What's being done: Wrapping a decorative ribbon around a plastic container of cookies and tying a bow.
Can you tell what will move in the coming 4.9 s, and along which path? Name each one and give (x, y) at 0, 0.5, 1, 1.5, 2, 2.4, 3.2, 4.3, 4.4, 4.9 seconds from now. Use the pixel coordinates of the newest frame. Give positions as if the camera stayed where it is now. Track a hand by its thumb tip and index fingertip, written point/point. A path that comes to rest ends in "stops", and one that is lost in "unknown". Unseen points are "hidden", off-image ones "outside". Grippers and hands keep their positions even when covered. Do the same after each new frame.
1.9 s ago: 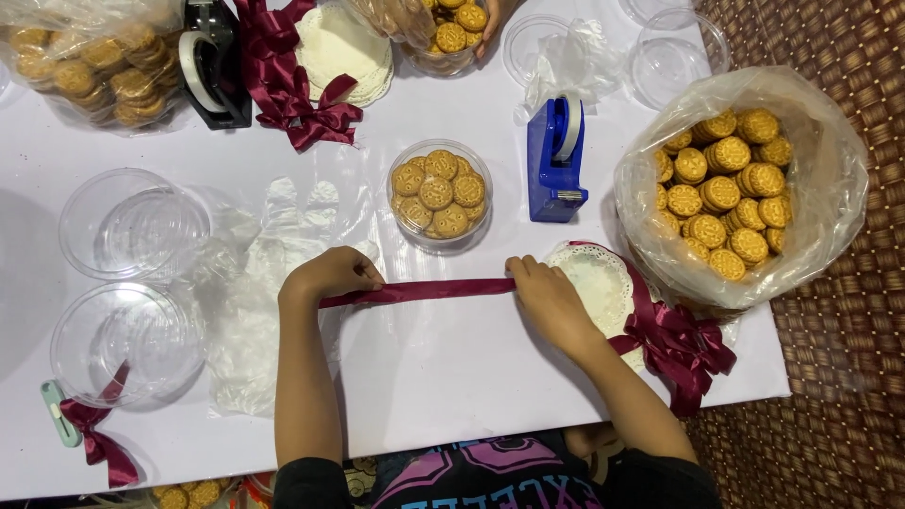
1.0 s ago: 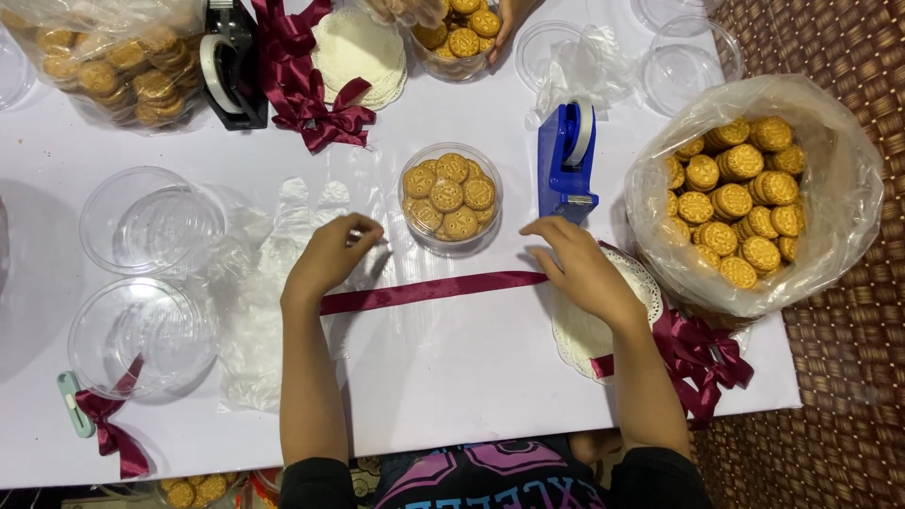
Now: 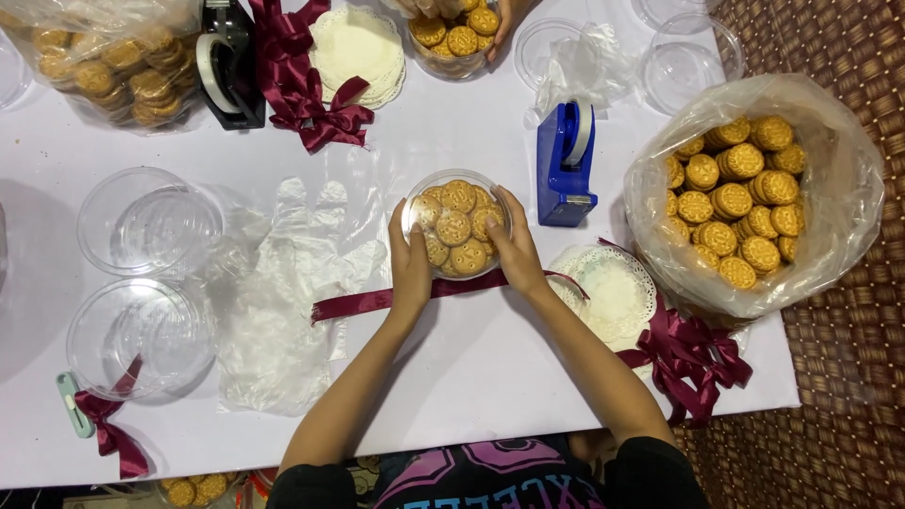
clear round container of cookies: (455, 228) (461, 282) (461, 280) (455, 257) stops
maroon satin ribbon strip: (452, 287) (452, 287) (452, 287) (452, 287) (527, 250) (532, 257) (529, 259) (525, 267) stops
left hand: (414, 225)/(403, 201) (417, 285)/(408, 258) (397, 271)/(410, 238) (392, 249)/(413, 217) (401, 250)/(407, 217) stops
right hand: (486, 219)/(498, 188) (490, 275)/(501, 241) (504, 259)/(494, 236) (499, 237)/(489, 216) (562, 260)/(561, 254) (572, 272)/(565, 253) (599, 286)/(588, 266) (584, 341)/(584, 303) (583, 332)/(586, 294) (535, 300)/(534, 269)

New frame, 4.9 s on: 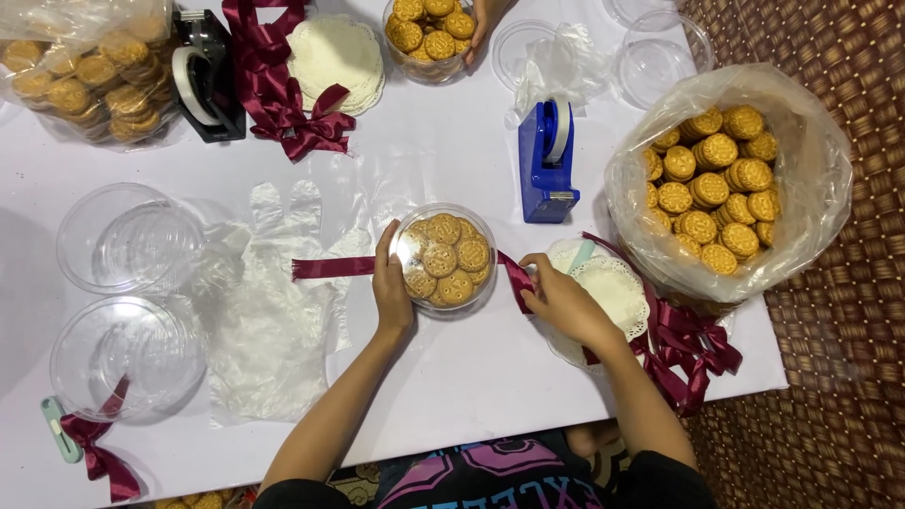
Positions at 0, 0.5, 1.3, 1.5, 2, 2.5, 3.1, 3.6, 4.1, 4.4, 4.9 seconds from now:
maroon satin ribbon strip: (512, 270) (466, 262) (503, 251) (504, 255) (512, 253) (512, 254) (515, 254) (515, 254) (513, 253) (513, 253) (503, 234)
left hand: (390, 256)/(392, 223) (407, 264)/(408, 235) (461, 262)/(461, 259) (433, 243)/(438, 237) (365, 241)/(377, 222) stops
right hand: (524, 298)/(522, 267) (483, 265)/(466, 249) (509, 268)/(503, 238) (515, 256)/(514, 239) (550, 245)/(571, 235) (563, 246)/(564, 243) (563, 251)/(564, 243) (561, 251)/(558, 237) (555, 250)/(555, 237) (556, 252)/(555, 247) (486, 241)/(486, 223)

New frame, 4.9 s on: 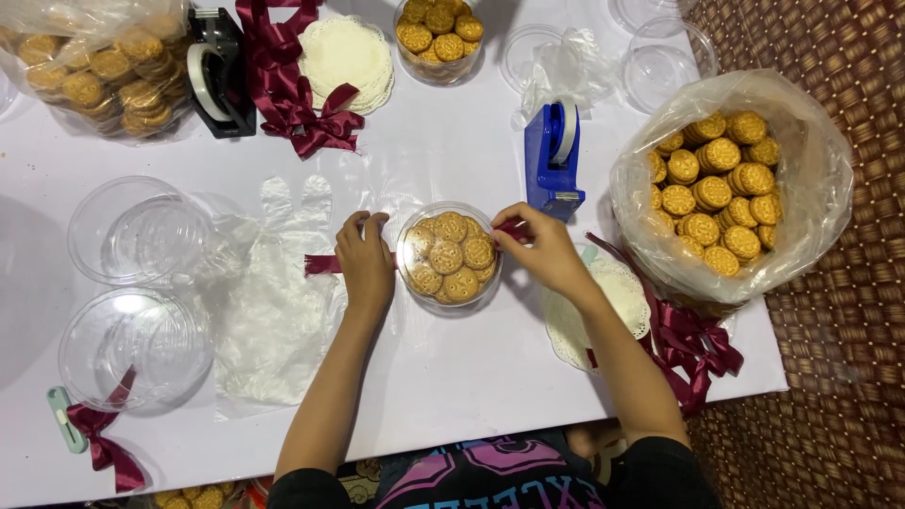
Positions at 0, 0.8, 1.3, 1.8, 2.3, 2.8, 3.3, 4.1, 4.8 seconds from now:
maroon satin ribbon strip: (509, 233) (474, 244) stops
piece of clear tape: hidden hidden hidden hidden (566, 184) (569, 206) (571, 214) (573, 230) (450, 257)
left hand: (376, 239)/(384, 221) (426, 240)/(409, 214) (452, 252)/(405, 206) stops
right hand: (492, 239)/(493, 222) (462, 266)/(460, 254) (477, 270)/(474, 252) (581, 190)/(580, 192) (579, 182)/(575, 188) (577, 214)/(574, 220) (574, 227)/(572, 233) (578, 239)/(575, 238) (462, 270)/(465, 259)

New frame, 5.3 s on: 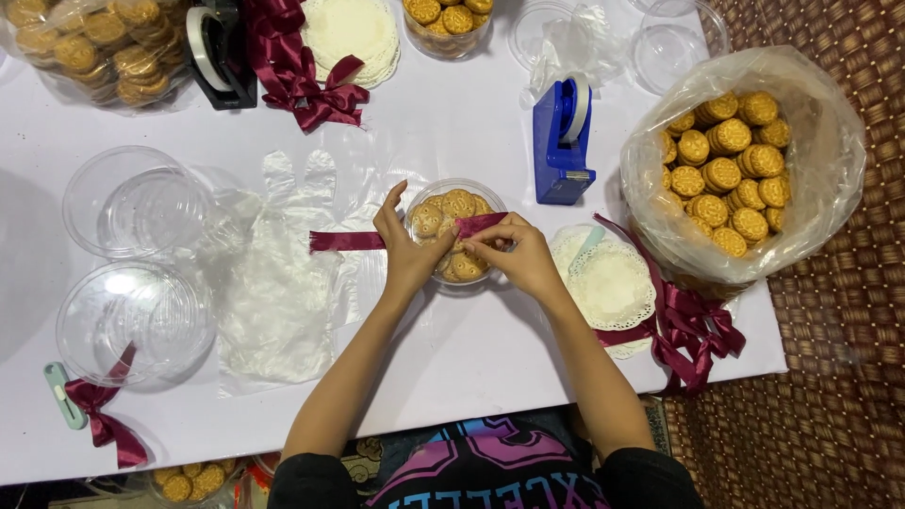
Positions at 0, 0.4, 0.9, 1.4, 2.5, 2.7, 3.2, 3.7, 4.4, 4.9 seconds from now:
maroon satin ribbon strip: (478, 223) (476, 222) (477, 223) (475, 223) (475, 229) (483, 226) (480, 221) (469, 226) (471, 223) (449, 221)
left hand: (461, 234)/(406, 185) (461, 235)/(406, 186) (461, 234)/(405, 184) (461, 233)/(405, 184) (462, 234)/(405, 184) (462, 233)/(406, 183) (460, 234)/(406, 184) (392, 212)/(383, 201) (388, 230)/(377, 244) (440, 217)/(433, 233)
right hand: (469, 249)/(471, 238) (465, 245)/(468, 235) (476, 246)/(478, 235) (471, 245)/(474, 237) (465, 241)/(469, 218) (465, 225)/(470, 215) (460, 219)/(467, 203) (461, 212)/(474, 171) (487, 163)/(489, 143) (436, 244)/(432, 206)

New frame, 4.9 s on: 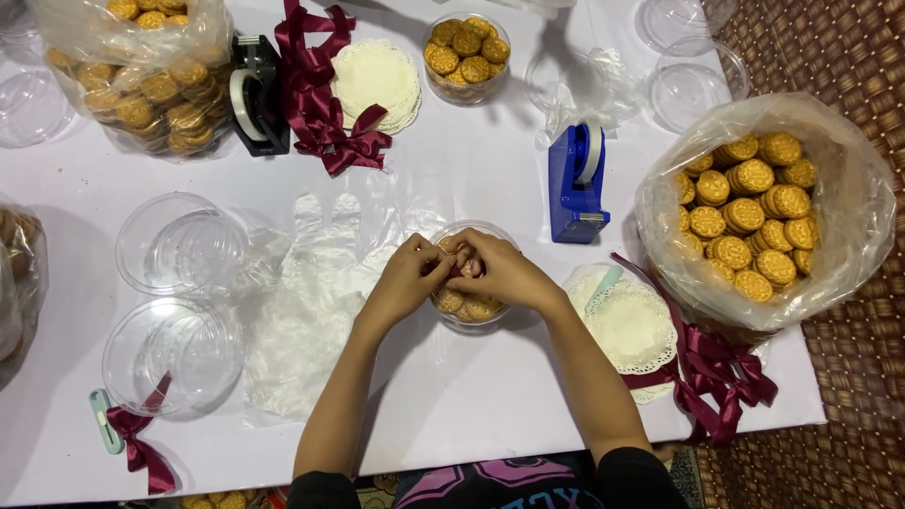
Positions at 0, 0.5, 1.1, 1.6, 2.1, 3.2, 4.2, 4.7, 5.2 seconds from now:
maroon satin ribbon strip: (464, 264) (455, 267) (481, 268) (466, 270) (460, 270) (427, 279) (469, 277) (444, 265) (480, 272)
left hand: (455, 260)/(448, 275) (458, 274)/(440, 227) (471, 272)/(447, 218) (461, 265)/(444, 232) (440, 274)/(439, 265) (413, 292)/(415, 285) (466, 279)/(463, 272) (442, 264)/(440, 262) (413, 269)/(413, 268)
right hand: (450, 288)/(447, 250) (468, 269)/(470, 258) (503, 254)/(509, 234) (472, 266)/(478, 262) (473, 278)/(471, 246) (460, 333)/(438, 246) (491, 262)/(490, 251) (479, 247)/(475, 226) (477, 259)/(467, 220)

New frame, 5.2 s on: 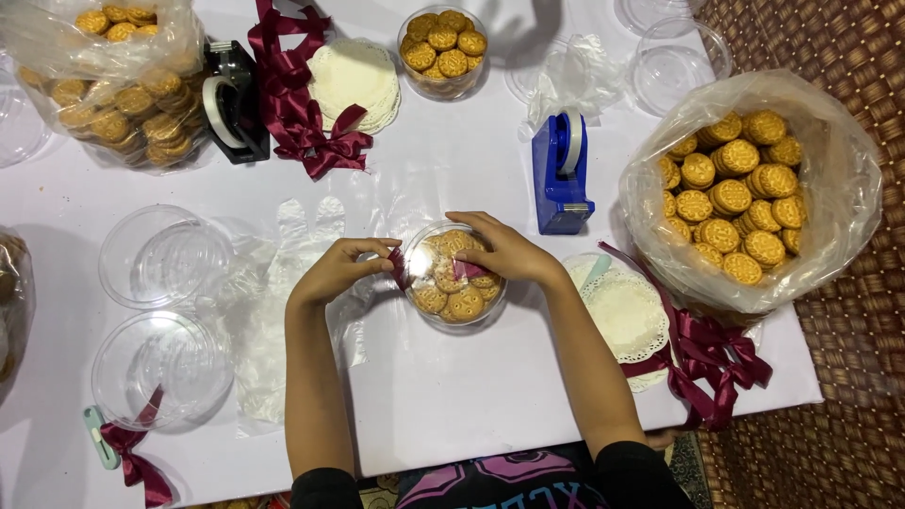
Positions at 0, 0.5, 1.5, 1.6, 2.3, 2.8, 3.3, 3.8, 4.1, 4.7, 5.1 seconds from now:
maroon satin ribbon strip: (464, 267) (469, 270) (446, 274) (446, 273) (455, 268) (471, 264) (470, 264) (470, 266) (470, 266) (471, 266) (463, 269)
piece of clear tape: hidden hidden hidden hidden hidden hidden (579, 187) (579, 217) (577, 223) (585, 261) (499, 269)
left hand: (396, 268)/(396, 267) (393, 273)/(393, 271) (451, 269)/(443, 247) (449, 269)/(440, 242) (457, 269)/(440, 231) stops
right hand: (460, 254)/(448, 216) (462, 258)/(446, 221) (462, 266)/(464, 259) (462, 266)/(463, 259) (475, 262)/(477, 238) (586, 196)/(582, 196) (586, 189)/(582, 197) (587, 227)/(585, 233) (582, 233)/(579, 237) (588, 250)/(586, 251) (512, 273)/(508, 263)

